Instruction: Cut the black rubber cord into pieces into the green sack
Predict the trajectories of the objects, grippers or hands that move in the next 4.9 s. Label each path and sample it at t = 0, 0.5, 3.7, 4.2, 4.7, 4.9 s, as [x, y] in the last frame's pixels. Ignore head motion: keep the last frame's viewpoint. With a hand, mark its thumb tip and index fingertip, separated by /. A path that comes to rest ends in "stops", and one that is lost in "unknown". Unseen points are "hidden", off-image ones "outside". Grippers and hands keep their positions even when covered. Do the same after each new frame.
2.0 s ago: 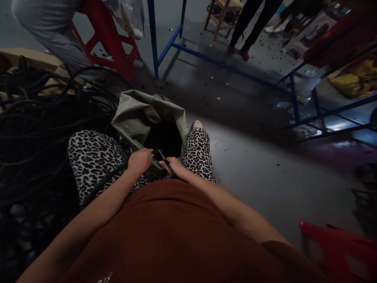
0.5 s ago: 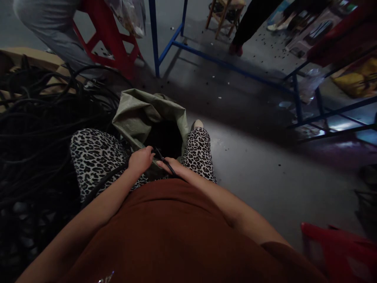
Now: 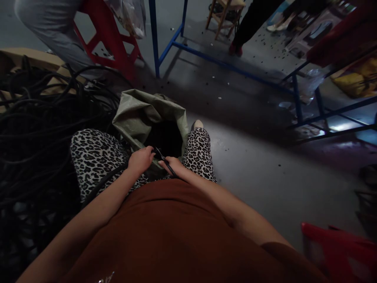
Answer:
black-handled scissors: [164, 160] [170, 157] [175, 153] [169, 159] stops
black rubber cord: [123, 166] [132, 160] [112, 137] [131, 146] stops
left hand: [154, 154]/[152, 150] [162, 160]/[160, 160] [143, 133]/[140, 140] [156, 146]/[153, 146] [158, 148]/[155, 148] [158, 148]/[155, 149]
right hand: [158, 164]/[163, 166] [161, 157]/[165, 162] [168, 152]/[171, 157] [161, 159]/[166, 165] stops

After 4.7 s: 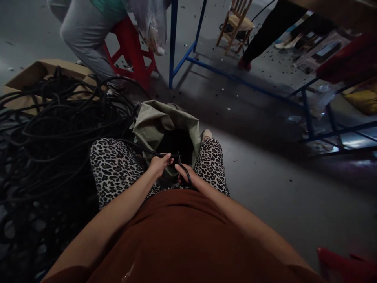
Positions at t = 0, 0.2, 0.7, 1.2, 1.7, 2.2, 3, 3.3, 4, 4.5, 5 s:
left hand: [171, 154]/[169, 155] [172, 155]/[169, 155] [173, 155]/[170, 156] [168, 153]/[165, 155] [167, 153]/[164, 154] [166, 151]/[163, 153] [170, 154]/[168, 155] [170, 154]/[168, 155] [165, 151]/[163, 153] stops

